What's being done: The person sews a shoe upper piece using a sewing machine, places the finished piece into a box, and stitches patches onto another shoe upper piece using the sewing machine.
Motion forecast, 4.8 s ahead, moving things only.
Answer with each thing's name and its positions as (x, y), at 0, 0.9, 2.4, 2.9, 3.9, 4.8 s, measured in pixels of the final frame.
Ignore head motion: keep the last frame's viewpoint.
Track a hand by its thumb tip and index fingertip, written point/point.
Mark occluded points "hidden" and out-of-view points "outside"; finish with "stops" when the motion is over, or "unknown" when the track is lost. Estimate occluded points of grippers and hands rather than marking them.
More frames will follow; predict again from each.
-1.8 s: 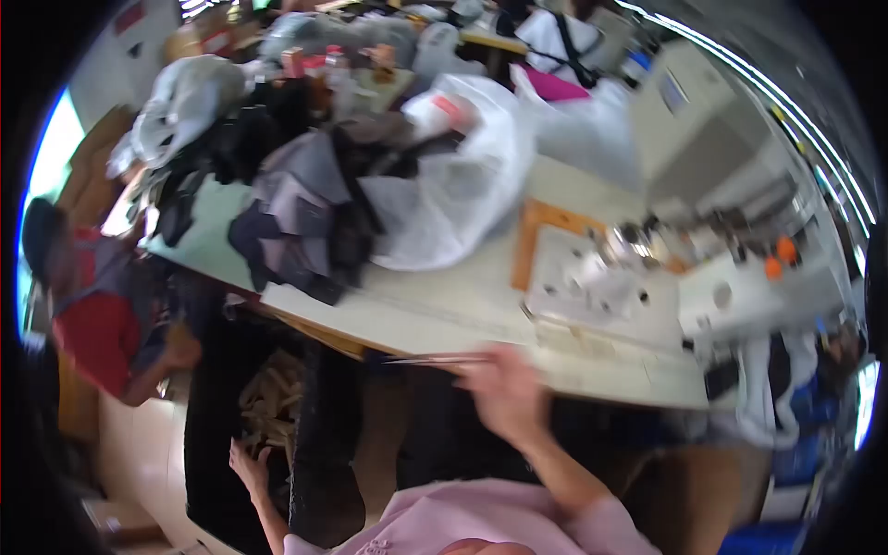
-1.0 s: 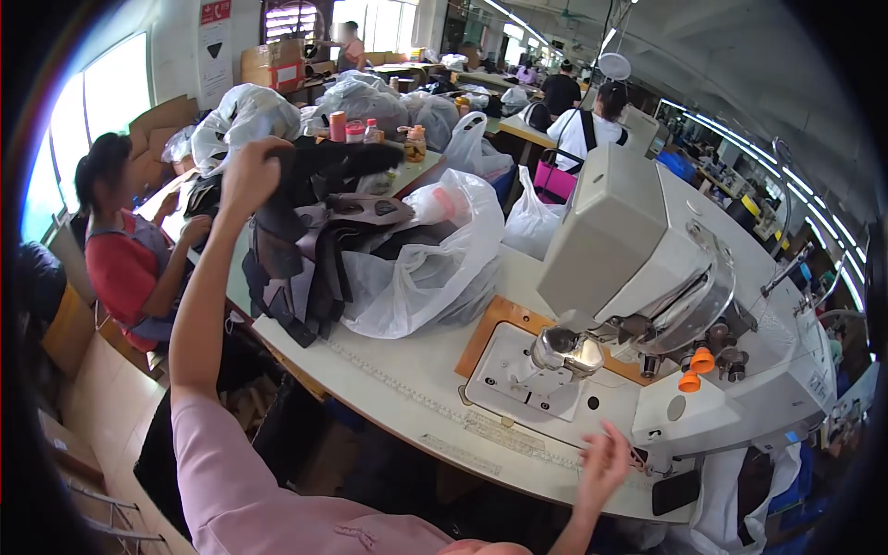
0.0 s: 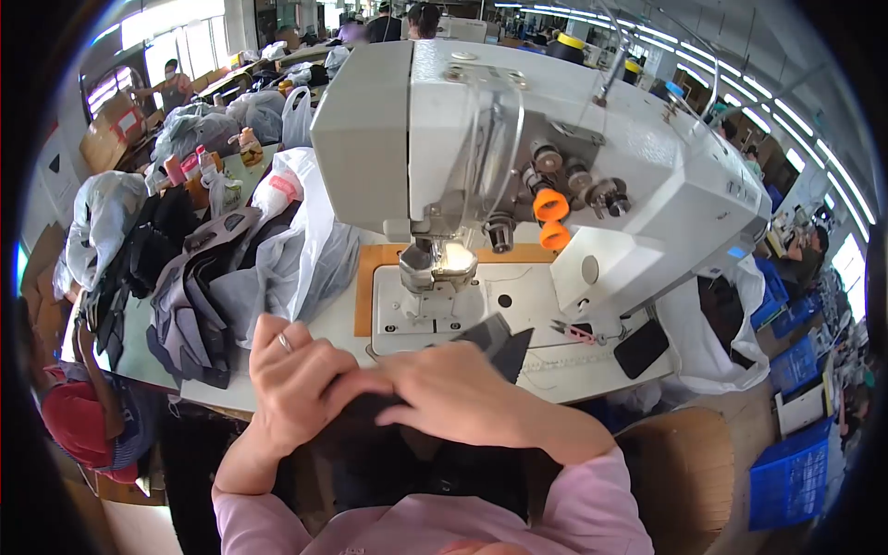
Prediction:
brown leather shoe upper: (437, 372) (403, 323) (425, 339) (438, 361) (428, 355) (424, 355)
black textured patch: hidden hidden hidden (411, 289) hidden (329, 264)
left hand: (369, 366)/(331, 357) (260, 218)/(268, 204) (300, 266)/(315, 233) (396, 338)/(426, 291) (432, 266)/(407, 224) (425, 256)/(418, 249)
right hand: (388, 411)/(402, 384) (483, 256)/(487, 250) (478, 262)/(491, 265) (486, 288)/(468, 273) (467, 280)/(468, 269) (464, 274)/(469, 269)

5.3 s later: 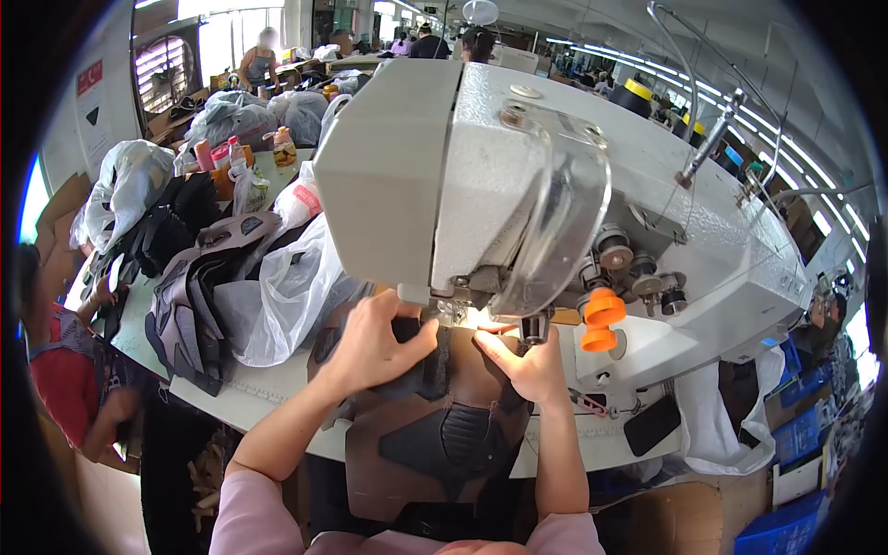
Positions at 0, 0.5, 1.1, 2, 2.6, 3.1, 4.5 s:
brown leather shoe upper: (427, 411) (421, 405) (425, 412) (418, 401) (436, 394) (410, 365) (431, 419)
black textured patch: (404, 330) (422, 359) (419, 360) (403, 313) (318, 364) (178, 432) (428, 356)
left hand: (429, 321)/(415, 315) (432, 321)/(413, 303) (438, 396)/(426, 329) (419, 343)/(409, 277) (335, 396)/(288, 336) (188, 430)/(173, 422) (437, 389)/(433, 330)
right hand: (483, 337)/(486, 330) (487, 337)/(486, 325) (502, 356)/(501, 345) (509, 324)/(509, 312) (489, 298)/(490, 298) (507, 308)/(504, 298) (528, 331)/(527, 337)

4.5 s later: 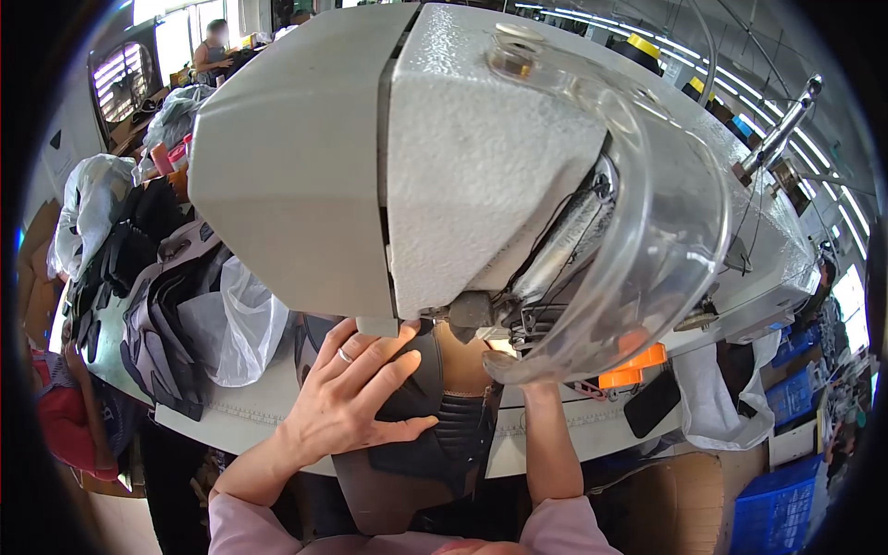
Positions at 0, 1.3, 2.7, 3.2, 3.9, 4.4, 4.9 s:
brown leather shoe upper: (423, 437) (420, 429) (409, 427) (413, 427) (403, 420) (418, 420) (412, 417)
black textured patch: (413, 382) (414, 369) (408, 369) (410, 367) (408, 364) (400, 364) (401, 366)
left hand: (427, 417)/(416, 353) (428, 406)/(422, 340) (423, 406)/(419, 336) (422, 401)/(421, 336) (420, 402)/(417, 336) (409, 401)/(413, 351) (408, 398)/(415, 350)
right hand: (522, 323)/(522, 331) (494, 339)/(499, 337) (482, 332)/(503, 331) (490, 333)/(500, 329) (492, 419)/(492, 412) (434, 473)/(427, 443) (441, 476)/(455, 441)

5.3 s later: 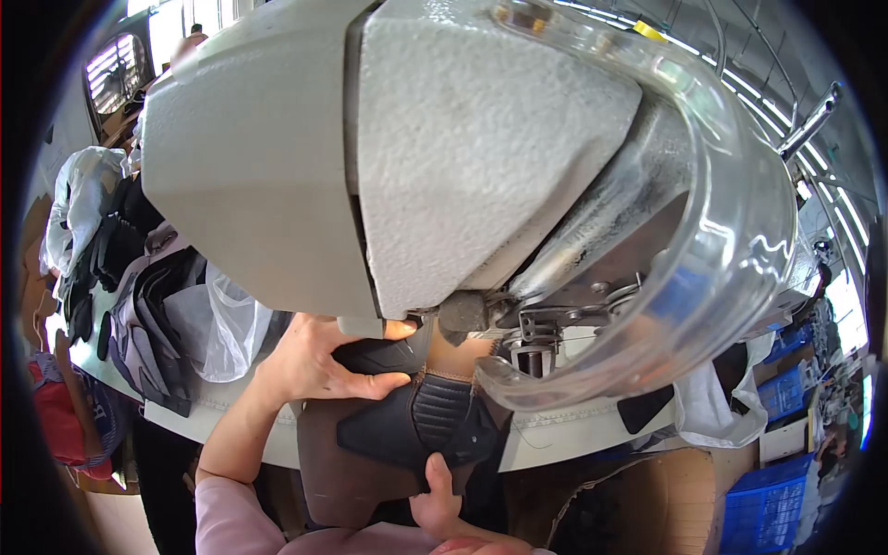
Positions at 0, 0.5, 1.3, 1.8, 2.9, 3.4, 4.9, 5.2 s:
brown leather shoe upper: (400, 409) (398, 401) (401, 400) (402, 393) (401, 391) (399, 382) (402, 389) (422, 402)
black textured patch: (388, 352) (386, 347) (387, 351) (391, 341) (376, 342) (373, 331) (361, 337) (373, 357)
left hand: (396, 385)/(401, 332) (403, 377)/(401, 323) (405, 382)/(405, 329) (404, 373)/(403, 323) (401, 368)/(403, 328) (401, 358)/(390, 318) (406, 345)/(377, 317) (404, 362)/(391, 321)
right hand: (436, 457)/(428, 431) (436, 444)/(428, 423) (440, 444)/(436, 412) (435, 447)/(437, 413) (442, 434)/(446, 404) (449, 423)/(446, 397) (447, 438)/(459, 395) (486, 396)/(490, 363)

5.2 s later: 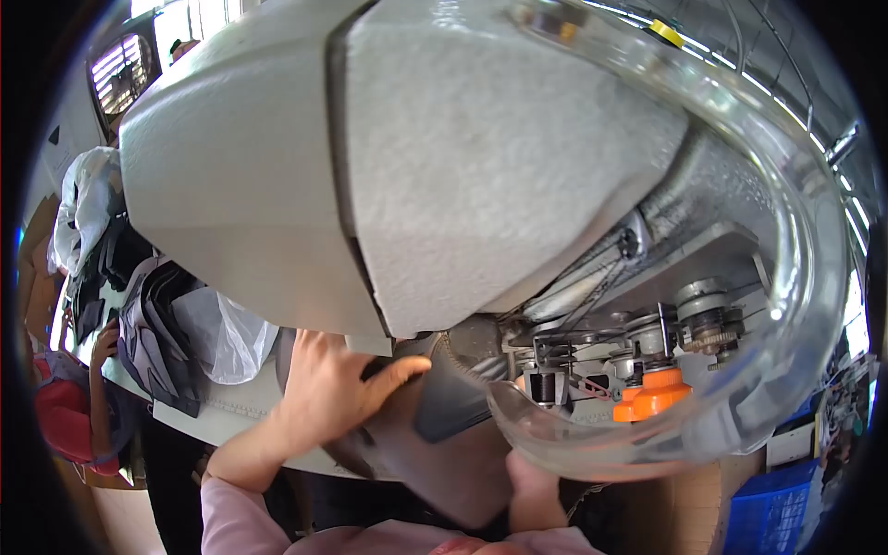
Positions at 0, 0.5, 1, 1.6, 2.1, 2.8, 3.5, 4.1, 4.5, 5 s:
brown leather shoe upper: (430, 409) (439, 411) (435, 406) (424, 400) (420, 404) (421, 391) (425, 398) stops
black textured patch: (382, 365) (410, 371) (412, 362) (367, 362) (380, 362) (379, 360) (383, 366) stops
left hand: (412, 370)/(400, 330) (378, 384)/(409, 349) (380, 385)/(413, 348) (355, 323)/(350, 301) (365, 334)/(353, 316) (362, 327)/(355, 322) (371, 347)/(333, 365) (378, 363)/(341, 389) (372, 363)/(344, 387) (375, 364)/(344, 395)
right hand: (496, 403)/(500, 369) (540, 351)/(540, 321) (531, 355)/(533, 328) (540, 387)/(538, 376) (524, 384)/(541, 402) (529, 377)/(535, 353) (567, 341)/(571, 316) (491, 406)/(499, 380) (483, 405)/(509, 365) (478, 401)/(502, 375)

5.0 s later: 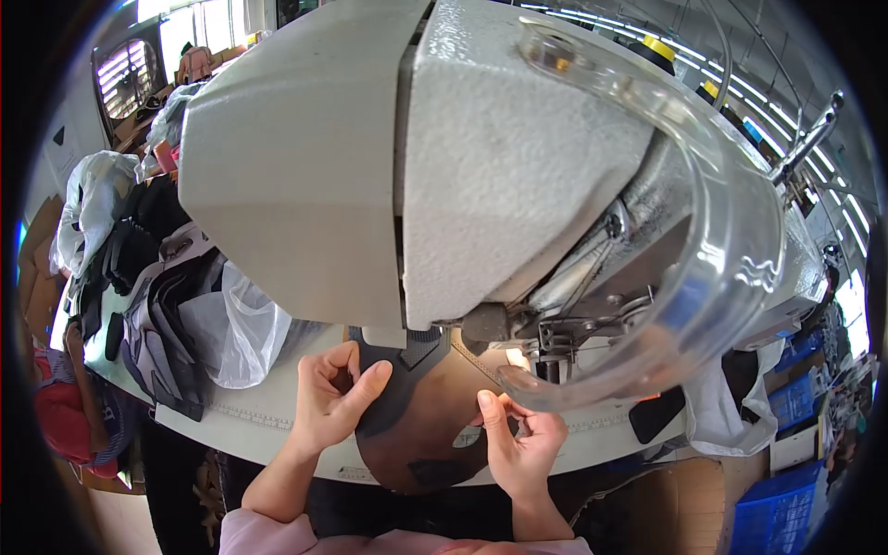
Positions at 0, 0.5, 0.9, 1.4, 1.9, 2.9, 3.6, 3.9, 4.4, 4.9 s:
brown leather shoe upper: (433, 402) (432, 395) (432, 391) (434, 391) (456, 396) (478, 388) (477, 383) stops
black textured patch: (398, 369) (396, 367) (395, 367) (398, 367) (417, 372) (421, 375) (429, 384) (432, 376) stops
left hand: (385, 364)/(353, 394) (387, 354)/(354, 382) (386, 348)/(355, 377) (383, 346)/(360, 374) (398, 364)/(378, 399) (425, 380)/(397, 409) (412, 374)/(401, 364) (410, 364)/(398, 357) (409, 358)/(400, 340) (411, 344)/(403, 331)
right hand: (484, 401)/(506, 375) (486, 386)/(490, 392) (487, 380)/(486, 392) (483, 384)/(498, 358) (496, 373)/(503, 361) (473, 464)/(478, 428) (472, 464)/(462, 445) (474, 457)/(462, 437) (477, 443)/(462, 421) (467, 439)/(456, 408)

